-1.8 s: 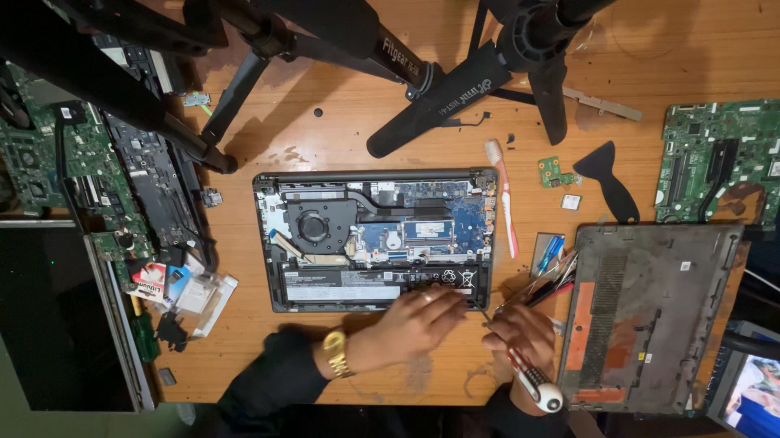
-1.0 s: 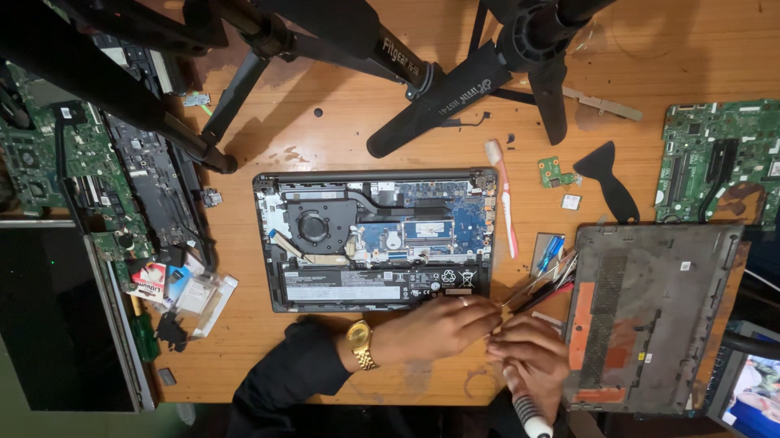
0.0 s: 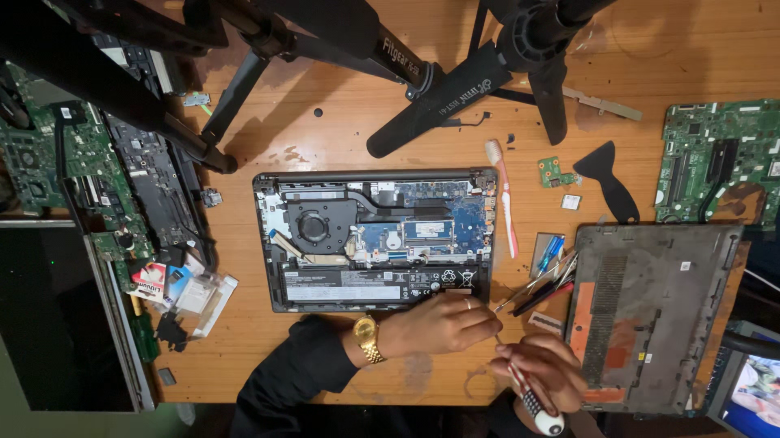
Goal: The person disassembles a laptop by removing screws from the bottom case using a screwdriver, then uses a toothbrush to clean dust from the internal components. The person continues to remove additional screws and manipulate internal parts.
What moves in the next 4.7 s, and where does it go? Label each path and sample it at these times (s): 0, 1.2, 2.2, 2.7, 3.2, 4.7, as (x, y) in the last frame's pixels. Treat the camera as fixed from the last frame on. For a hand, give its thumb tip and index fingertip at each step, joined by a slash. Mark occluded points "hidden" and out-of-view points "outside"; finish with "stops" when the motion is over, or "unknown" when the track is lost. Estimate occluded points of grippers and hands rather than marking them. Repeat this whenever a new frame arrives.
screwdriver with stars-and-stripes handle: (524, 386) (551, 390) (637, 391) (517, 385) (449, 382) (370, 371)
left hand: (485, 331)/(491, 325) (484, 323)/(498, 314) (512, 305)/(517, 291) (384, 310)/(388, 310) (350, 317)/(354, 317) (315, 296)/(318, 290)
right hand: (494, 363)/(509, 343) (533, 382)/(543, 369) (633, 397)/(646, 385) (490, 378)/(483, 364) (415, 381)/(419, 366) (354, 352)/(365, 340)

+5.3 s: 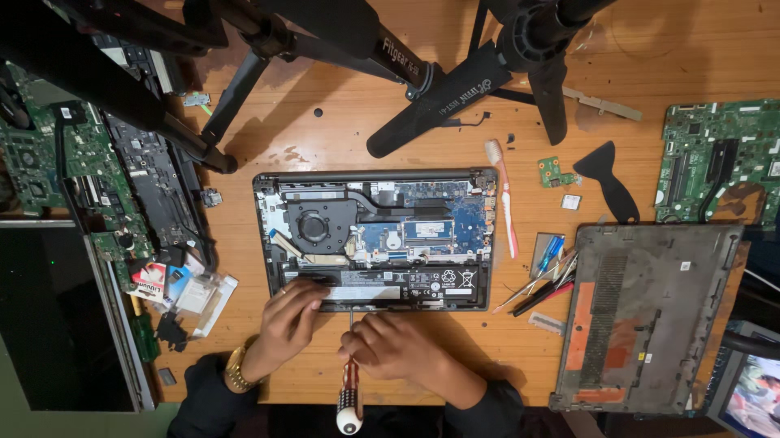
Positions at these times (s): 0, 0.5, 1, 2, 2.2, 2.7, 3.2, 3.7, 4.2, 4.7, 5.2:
screwdriver with stars-and-stripes handle: (351, 378) (341, 376) (339, 382) (344, 392) (337, 391) (335, 391) (339, 395) (469, 421) (618, 378) (608, 379) (393, 355)
left hand: (319, 299)/(326, 294) (350, 339)/(344, 323) (351, 337)/(350, 319) (355, 342)/(353, 325) (348, 344)/(349, 330) (345, 345)/(347, 325) (351, 341)/(351, 327) (374, 328)/(378, 315) (518, 284)/(518, 274) (481, 338)/(496, 325) (295, 309)/(294, 307)
right hand: (344, 348)/(356, 337) (354, 346)/(354, 335) (346, 362)/(340, 354) (350, 391)/(345, 376) (329, 374)/(333, 364) (330, 365)/(323, 353) (335, 375)/(337, 368) (436, 425)/(446, 417) (618, 392)/(625, 377) (597, 377)/(587, 361) (366, 359)/(365, 347)

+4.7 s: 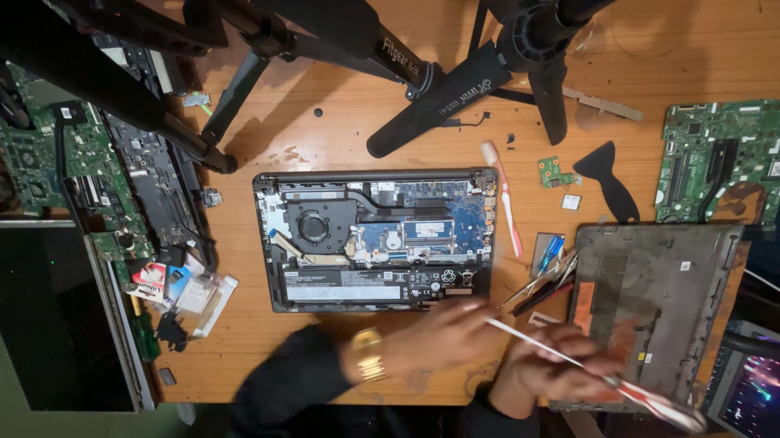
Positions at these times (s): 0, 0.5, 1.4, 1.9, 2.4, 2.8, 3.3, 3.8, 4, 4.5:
screwdriver with stars-and-stripes handle: (606, 378) (392, 355) (369, 355) (363, 354) (305, 368) (263, 371) (254, 372) (249, 377) (247, 377) (228, 380)
left hand: (479, 338)/(494, 325) (294, 310)/(293, 307) (282, 312)/(284, 311) (279, 320)/(284, 320) (161, 331)/(210, 297) (254, 295)/(259, 287) (280, 323)/(286, 310) (282, 330)/(287, 323) (273, 335)/(276, 319) (269, 340)/(275, 326)
right hand: (595, 376)/(585, 361) (365, 359)/(363, 347) (339, 359)/(337, 343) (323, 363)/(325, 342) (290, 355)/(302, 349) (277, 351)/(287, 343) (265, 339)/(276, 336) (250, 348)/(245, 334) (257, 360)/(249, 357) (237, 360)/(230, 357)

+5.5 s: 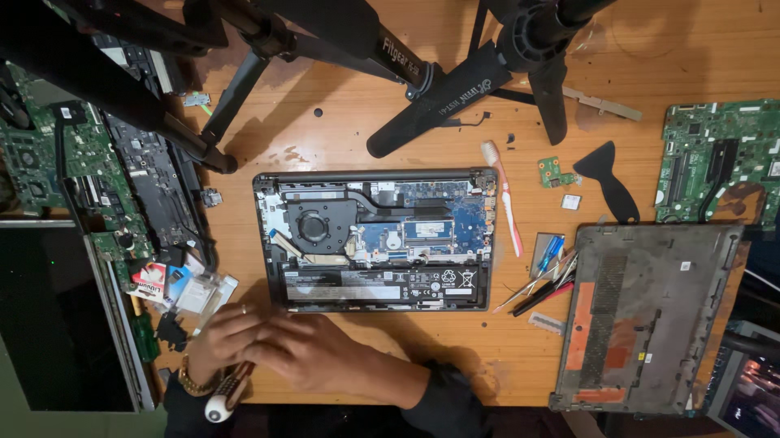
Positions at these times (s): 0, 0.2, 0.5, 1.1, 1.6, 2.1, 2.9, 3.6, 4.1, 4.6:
screwdriver with stars-and-stripes handle: (236, 377) (238, 380) (236, 376) (229, 379) (493, 403) (591, 341) (589, 346) (461, 382) (389, 375) (366, 350)
left hand: (270, 345)/(267, 331) (274, 345)/(264, 334) (269, 340)/(264, 333) (270, 339)/(266, 330) (298, 331)/(299, 329) (489, 308)/(491, 303) (523, 300)/(523, 288) (348, 326)/(351, 325) (300, 321)/(303, 321) (271, 312)/(274, 314)
right hand: (241, 352)/(241, 349) (261, 357)/(246, 358) (257, 336)/(248, 350) (246, 353)/(250, 355) (525, 418)/(520, 406) (583, 339)/(593, 333) (580, 341)/(588, 331) (435, 385)/(431, 367) (361, 374)/(362, 360) (335, 359)/(338, 343)

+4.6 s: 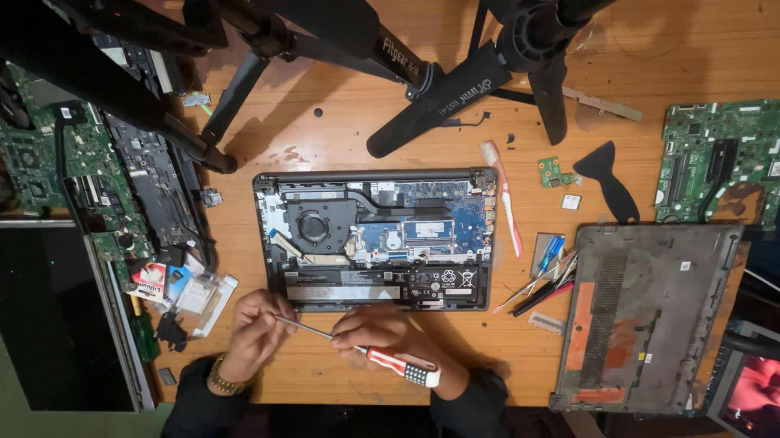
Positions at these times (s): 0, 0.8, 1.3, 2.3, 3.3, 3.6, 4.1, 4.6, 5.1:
screwdriver with stars-and-stripes handle: (367, 350) (388, 353) (392, 334) (377, 324) (331, 322) (336, 325) (338, 327) (332, 327) (332, 333)
left hand: (272, 312)/(275, 314) (308, 318)/(312, 325) (310, 324)/(316, 321) (329, 321)/(329, 306) (346, 297)/(346, 279) (352, 304)/(350, 282) (362, 301)/(358, 283) (351, 300)/(347, 282) (354, 303)/(352, 283)
right hand: (336, 360)/(339, 344) (364, 357)/(361, 345) (366, 334)/(365, 332) (350, 299)/(365, 299) (330, 291)/(342, 290) (339, 300)/(336, 302) (343, 307)/(340, 306) (339, 309)/(339, 304) (329, 307)/(330, 304)

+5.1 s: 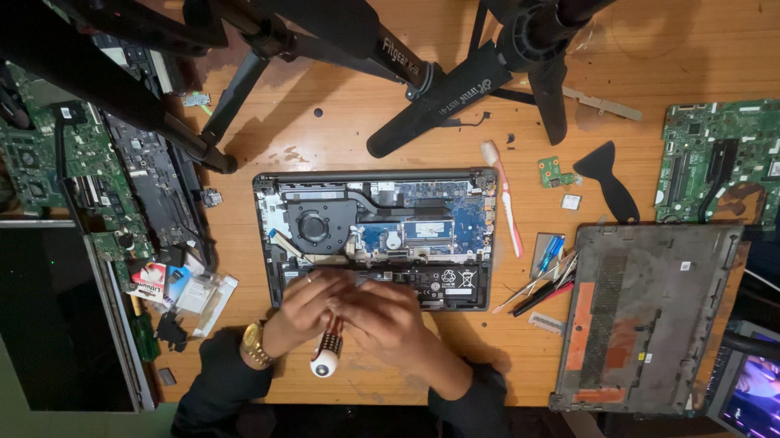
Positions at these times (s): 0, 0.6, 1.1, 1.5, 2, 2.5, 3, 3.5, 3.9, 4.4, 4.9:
screwdriver with stars-and-stripes handle: (333, 333) (343, 341) (334, 335) (335, 339) (506, 389) (621, 342) (591, 343) (423, 348) (387, 350) (378, 336) (388, 326)
left hand: (355, 303)/(352, 283) (361, 306)/(353, 284) (355, 301)/(353, 290) (354, 303)/(351, 291) (382, 303)/(379, 286) (523, 285)/(526, 273) (486, 310)/(486, 304) (322, 306)/(323, 308) (290, 304)/(294, 304) (289, 295)/(291, 300) (297, 302)/(304, 298)
right hand: (329, 307)/(331, 305) (342, 324)/(334, 319) (341, 311)/(329, 310) (338, 309)/(326, 314) (500, 385)/(495, 367) (612, 349)/(608, 331) (584, 341)/(577, 328) (393, 351)/(394, 339) (358, 354)/(359, 339) (352, 343)/(352, 327) (356, 336)/(360, 323)

